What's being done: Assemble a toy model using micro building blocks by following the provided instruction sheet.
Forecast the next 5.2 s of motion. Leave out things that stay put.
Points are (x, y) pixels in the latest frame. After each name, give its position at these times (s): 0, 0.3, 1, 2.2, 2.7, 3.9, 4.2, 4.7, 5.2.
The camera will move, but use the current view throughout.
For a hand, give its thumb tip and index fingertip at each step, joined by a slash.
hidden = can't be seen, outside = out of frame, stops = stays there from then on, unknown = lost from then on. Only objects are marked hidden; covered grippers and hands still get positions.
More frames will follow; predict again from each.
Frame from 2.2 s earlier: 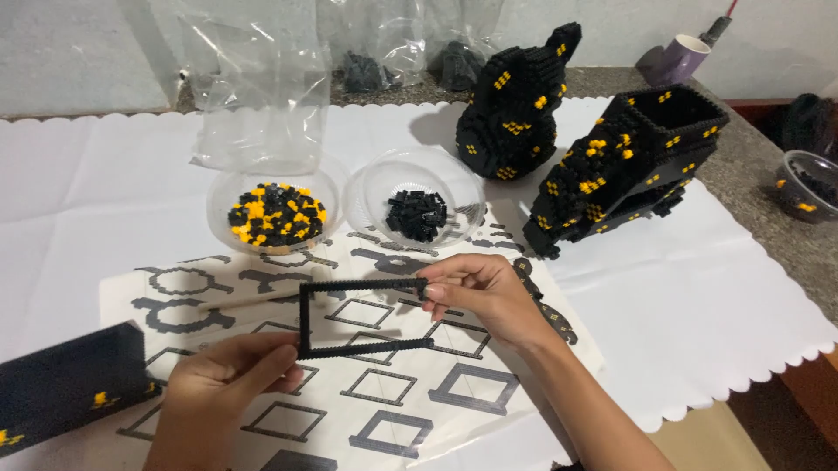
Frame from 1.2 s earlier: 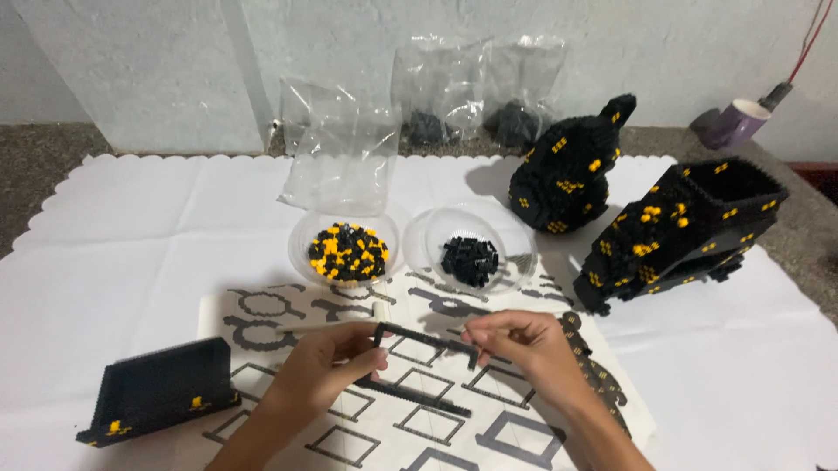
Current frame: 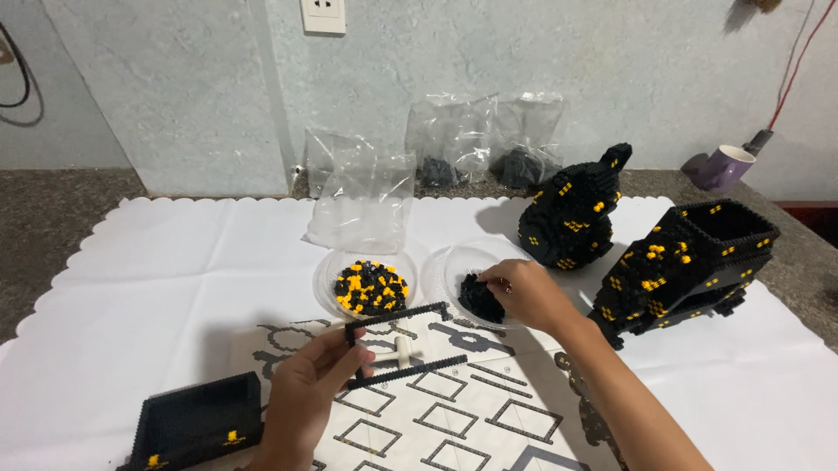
black rectangular micro-block frame: (403, 345) (400, 347) (411, 357) (387, 376) (393, 381) (372, 387) (377, 382) (386, 385) (391, 419)
small black micro brick: hidden (494, 272) (462, 338) hidden hidden hidden hidden hidden hidden
left hand: (361, 350)/(365, 333) (358, 352)/(357, 333) (366, 366)/(361, 331) (408, 383)/(408, 360) (419, 378)/(426, 381) (386, 366)/(402, 362) (399, 387)/(416, 365) (437, 427)/(453, 410) (424, 406)/(419, 363)
right hand: (494, 285)/(479, 281) (500, 266)/(488, 266) (475, 356)/(464, 336) (433, 385)/(418, 367) (429, 406)/(416, 393) (477, 340)/(472, 312) (440, 356)/(422, 355) (429, 377)/(427, 379) (426, 379)/(421, 391)

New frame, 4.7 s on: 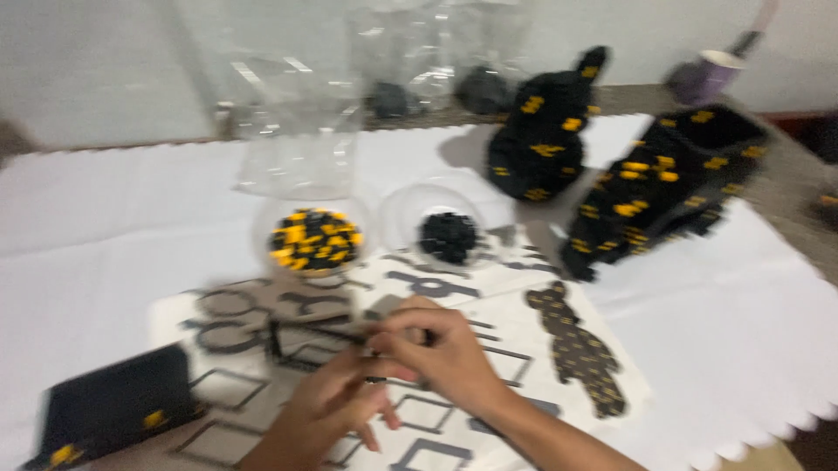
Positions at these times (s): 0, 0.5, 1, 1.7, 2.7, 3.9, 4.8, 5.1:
black rectangular micro-block frame: (327, 352) (333, 388) (312, 396) (314, 403) (324, 406) stops
small black micro brick: hidden hidden (391, 334) (483, 240) (369, 369) stops
left hand: (385, 392)/(406, 370) (369, 372)/(359, 327) (342, 357)/(352, 341) (341, 370)/(347, 348) (355, 365)/(360, 347) stops
right hand: (375, 339)/(373, 341) (373, 341)/(369, 353) (388, 349)/(367, 309) (473, 252)/(468, 225) (373, 383)/(363, 337) stops

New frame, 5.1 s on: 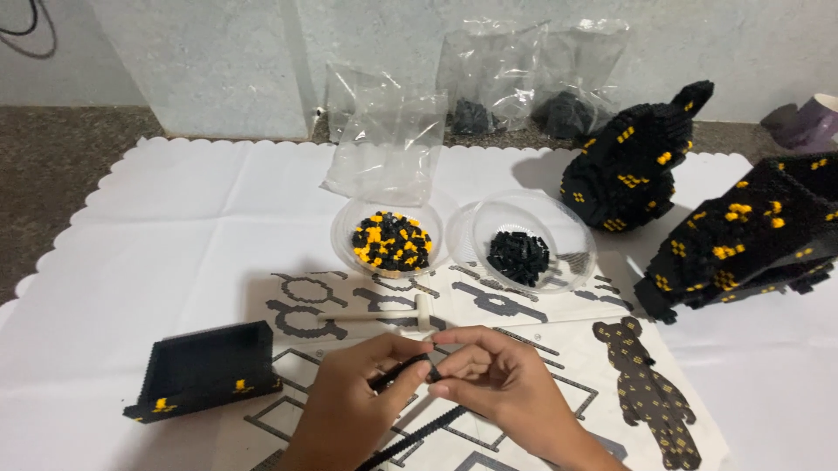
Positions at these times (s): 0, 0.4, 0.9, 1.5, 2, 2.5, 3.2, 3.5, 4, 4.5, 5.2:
black rectangular micro-block frame: (388, 404) (382, 402) (376, 394) (373, 395) (370, 402) (371, 401) (373, 408) (373, 408) (390, 409) (401, 413) (436, 292)
small black micro brick: (433, 374) (428, 377) (421, 374) (422, 369) (422, 384) (420, 394) (421, 400) (421, 400) hidden hidden hidden
small black micro brick: hidden hidden hidden hidden hidden (535, 220) (419, 342) (395, 320) (381, 311) (381, 313) (419, 343)
left hand: (424, 367)/(426, 359) (418, 365)/(416, 352) (411, 355)/(412, 346) (415, 352)/(415, 341) (419, 365)/(423, 356) (418, 366)/(425, 350) (420, 351)/(429, 333) (394, 326)/(400, 313) (383, 320)/(386, 307) (383, 320)/(386, 309) (417, 348)/(422, 332)
right hand: (433, 390)/(429, 342) (529, 282)/(514, 268) (542, 248)/(531, 239) (532, 264)/(522, 256) (534, 254)/(519, 246) (540, 226)/(528, 221) (424, 358)/(412, 335) (414, 389)/(410, 355) (419, 389)/(406, 361) (429, 384)/(412, 364) (471, 306)/(469, 298)

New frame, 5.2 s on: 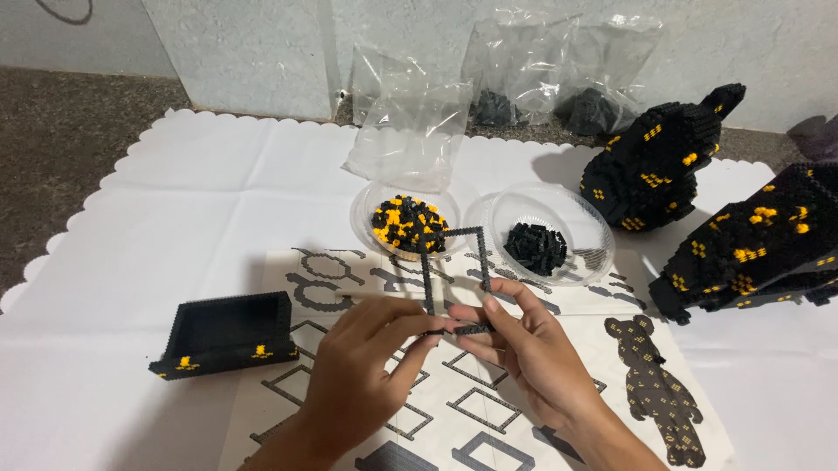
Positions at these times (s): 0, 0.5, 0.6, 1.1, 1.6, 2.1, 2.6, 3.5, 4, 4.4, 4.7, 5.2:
black rectangular micro-block frame: (457, 281) (454, 281) (454, 282) (456, 281) (471, 276) (466, 277) (475, 278) (477, 276) (478, 276) (480, 276) (480, 277) (470, 278)
left hand: (435, 335)/(442, 320) (445, 338)/(447, 334) (443, 339)/(446, 332) (445, 335)/(440, 342) (428, 323)/(431, 297) (443, 344)/(434, 315) (449, 351)/(443, 320) (448, 353)/(445, 321) (444, 356)/(441, 315) (446, 357)/(443, 317) (446, 356)/(442, 318) (449, 344)/(448, 315)
right hand: (488, 298)/(486, 291) (489, 306)/(483, 293) (488, 305)/(483, 294) (491, 312)/(484, 293) (503, 302)/(498, 285) (501, 308)/(495, 286) (468, 338)/(479, 286) (469, 336)/(481, 285) (472, 335)/(483, 285) (473, 337)/(485, 287) (474, 339)/(486, 287) (464, 339)/(476, 289)

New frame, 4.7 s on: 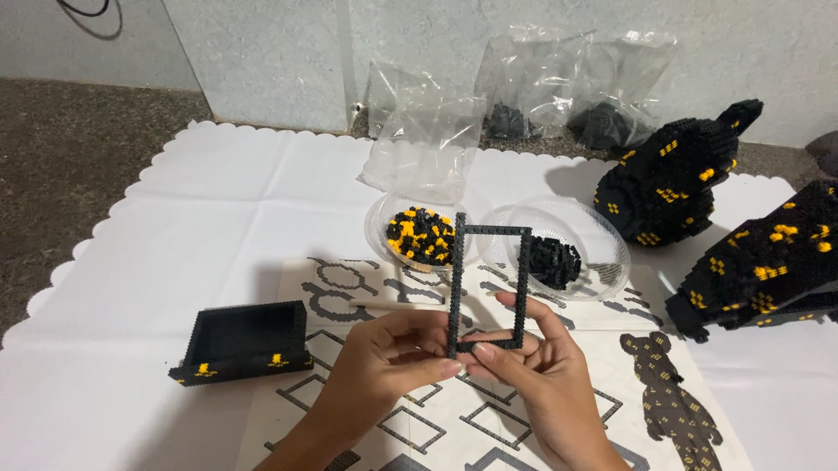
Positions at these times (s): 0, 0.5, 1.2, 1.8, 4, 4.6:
black rectangular micro-block frame: (490, 288) (479, 289) (456, 278) (456, 277) (466, 257) (452, 273)
left hand: (455, 366)/(452, 329) (458, 355)/(458, 326) (431, 330)/(430, 306) (432, 332)/(431, 304) unknown
right hand: (483, 350)/(495, 298) (473, 350)/(485, 300) (489, 328)/(483, 298) (479, 336)/(484, 297) (484, 308)/(486, 291) (485, 314)/(482, 293)

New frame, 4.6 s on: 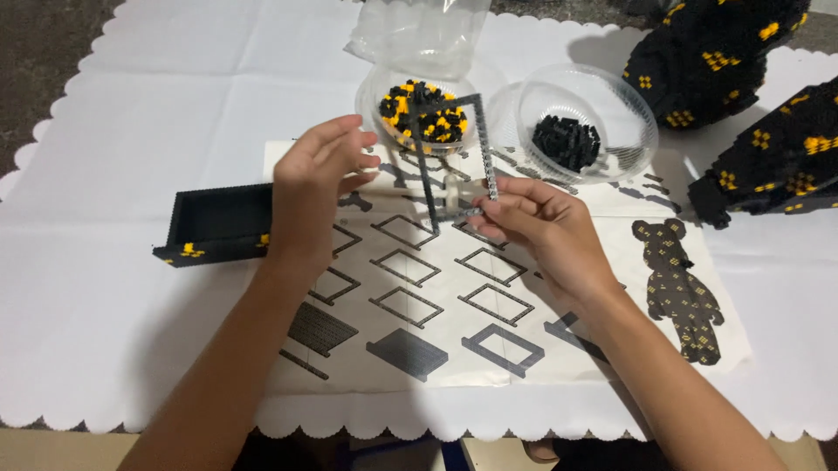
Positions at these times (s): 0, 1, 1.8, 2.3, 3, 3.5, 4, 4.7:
black rectangular micro-block frame: (454, 160) (449, 160) (441, 145) (115, 53) (425, 124) (463, 151) (461, 154) (467, 181)
left hand: (362, 128)/(359, 117) (389, 162)/(391, 141) (382, 158)/(370, 138) (90, 128)/(92, 128) (372, 152)/(370, 142) (410, 178)/(403, 163) (414, 175)/(401, 160) (416, 200)/(412, 185)
right hand: (491, 206)/(489, 184) (511, 191)/(507, 170) (509, 178)/(512, 157) (563, 139)/(543, 149) (521, 162)/(510, 157) (505, 185)/(506, 171) (500, 186)/(502, 174) (700, 131)/(685, 135)

